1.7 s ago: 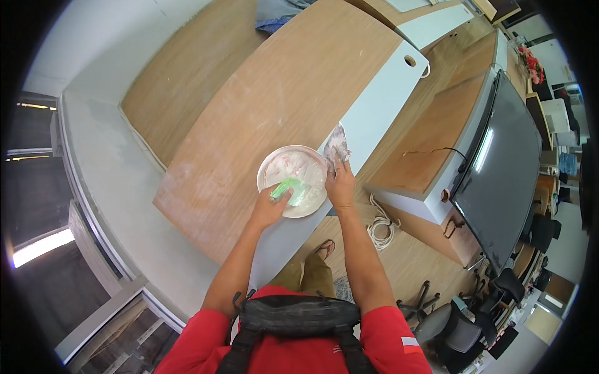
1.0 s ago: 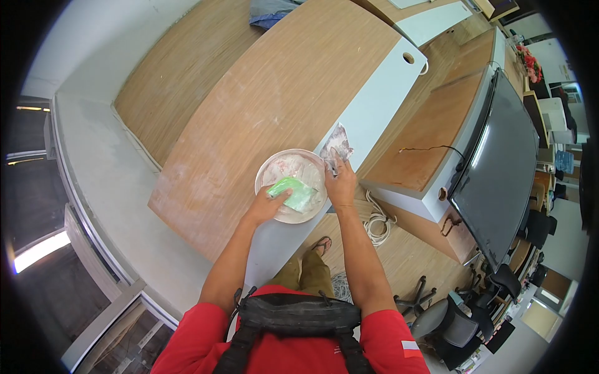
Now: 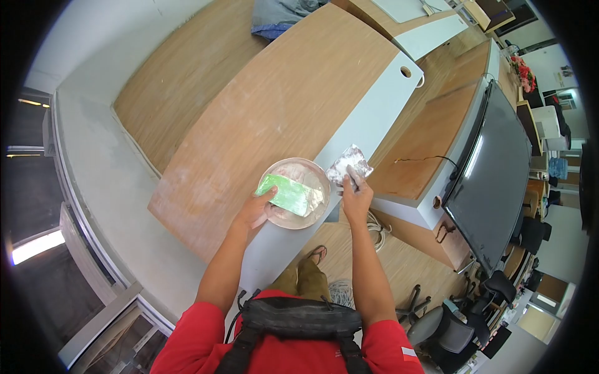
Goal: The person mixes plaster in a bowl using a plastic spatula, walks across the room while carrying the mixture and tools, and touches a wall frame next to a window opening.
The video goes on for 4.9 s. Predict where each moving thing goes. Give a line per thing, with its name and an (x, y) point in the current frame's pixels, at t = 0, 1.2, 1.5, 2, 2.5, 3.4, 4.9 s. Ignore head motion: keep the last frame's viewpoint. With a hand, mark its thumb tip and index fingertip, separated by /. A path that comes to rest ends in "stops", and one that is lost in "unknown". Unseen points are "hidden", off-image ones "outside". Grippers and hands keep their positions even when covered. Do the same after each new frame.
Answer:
green plastic spatula: (285, 194) (285, 238) (293, 240) (315, 239) (294, 234) (287, 232) (358, 253)
plaster-covered metal scraper: (349, 168) (330, 229) (334, 232) (352, 244) (345, 249) (336, 248) (385, 264)
left hand: (276, 188)/(281, 183) (272, 247)/(276, 238) (270, 255)/(288, 244) (284, 260)/(308, 246) (274, 260)/(288, 244) (286, 254)/(286, 244) (337, 267)/(353, 263)
right hand: (346, 178)/(349, 168) (336, 237)/(341, 222) (340, 244)/(346, 226) (359, 256)/(362, 234) (356, 261)/(354, 235) (347, 259)/(348, 233) (394, 273)/(390, 252)

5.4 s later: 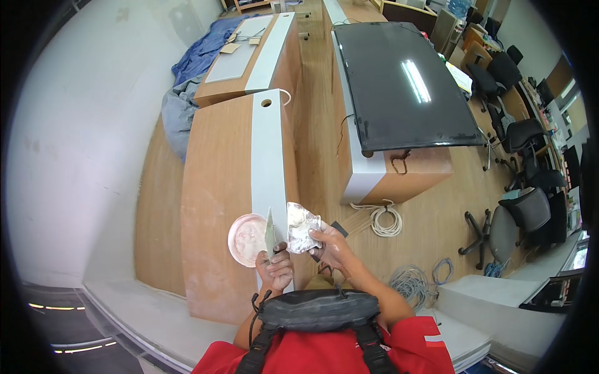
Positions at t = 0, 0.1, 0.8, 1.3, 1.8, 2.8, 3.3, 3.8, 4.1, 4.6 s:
green plastic spatula: (270, 235) (265, 235) (279, 233) (321, 237) (425, 247) (460, 350) outside outside stops
plaster-covered metal scraper: (302, 228) (301, 229) (346, 219) (393, 241) (444, 275) (447, 351) outside outside stops
left hand: (265, 254)/(275, 249) (260, 252)/(272, 249) (274, 251)/(270, 237) (303, 254)/(313, 242) (423, 260)/(423, 251) (465, 343)/(462, 346) outside outside outside outside
right hand: (311, 231)/(303, 221) (310, 230)/(304, 220) (354, 224)/(350, 213) (397, 248)/(396, 237) (444, 284)/(444, 277) (444, 354)/(445, 351) outside outside stops

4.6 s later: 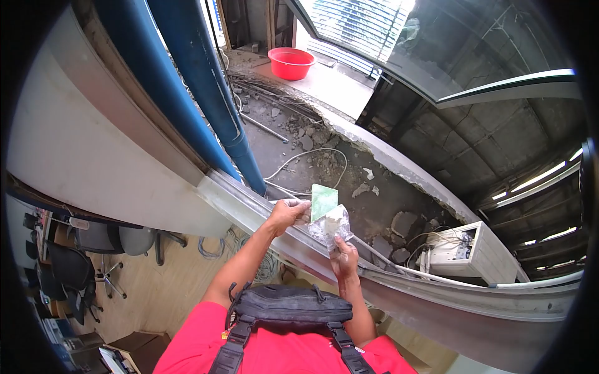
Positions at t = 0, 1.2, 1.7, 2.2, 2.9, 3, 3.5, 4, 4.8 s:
green plastic spatula: (323, 203) (321, 203) (322, 201) (297, 199) (218, 227) (209, 233) (184, 275) (172, 303) (193, 318)
plaster-covered metal scraper: (331, 226) (329, 227) (331, 225) (309, 222) (237, 237) (229, 240) (196, 268) (182, 303) (200, 315)
left hand: (310, 205)/(312, 209) (304, 191)/(307, 192) (292, 232)/(282, 211) (277, 223)/(285, 218) (228, 249)/(225, 239) (216, 252)/(216, 244) (178, 284)/(185, 279) (180, 318)/(177, 307) (203, 327)/(198, 318)
right hand: (338, 236)/(333, 230) (336, 236)/(331, 230) (337, 235)/(333, 230) (318, 232)/(312, 229) (247, 243)/(243, 240) (238, 246)/(234, 242) (204, 274)/(202, 270) (189, 312)/(187, 305) (294, 274)/(292, 256)

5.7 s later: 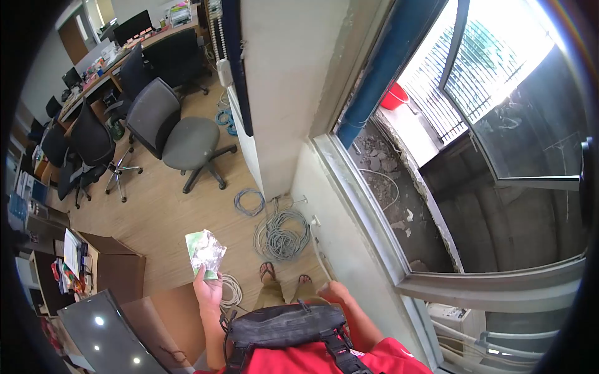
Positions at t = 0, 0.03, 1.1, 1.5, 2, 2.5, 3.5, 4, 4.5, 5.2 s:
green plastic spatula: (199, 252) (196, 250) (196, 229) (218, 226) (221, 201) (205, 222) (236, 180) (246, 151) (224, 181) (193, 237)
plaster-covered metal scraper: (209, 252) (205, 250) (206, 230) (228, 228) (230, 206) (215, 225) (247, 180) (257, 147) (228, 172) (194, 224)
left hand: (201, 266)/(200, 260) (199, 263)/(199, 258) (195, 239)/(198, 234) (215, 236)/(218, 230) (217, 214)/(219, 205) (207, 239)/(209, 232) (240, 192)/(240, 188) (251, 161)/(249, 159) (235, 187)/(228, 188) (206, 241)/(198, 238)
right hand: (317, 290)/(326, 289) (314, 292)/(324, 291) (383, 196)/(384, 194) (379, 84)/(397, 78) outside outside outside outside outside outside

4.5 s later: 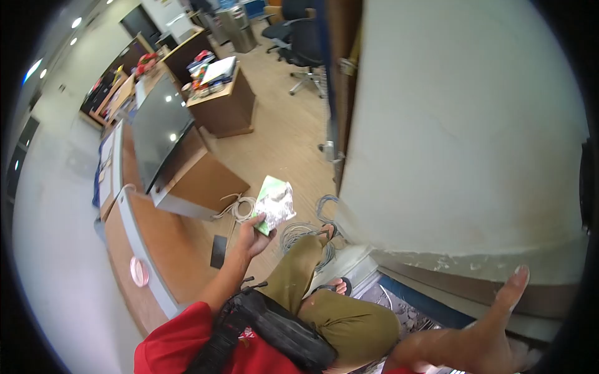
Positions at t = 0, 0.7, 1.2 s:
green plastic spatula: (269, 203) (231, 192) (245, 199)
plaster-covered metal scraper: (277, 204) (239, 190) (254, 197)
left hand: (263, 214)/(267, 207) (231, 203)/(234, 195) (243, 212)/(248, 202)

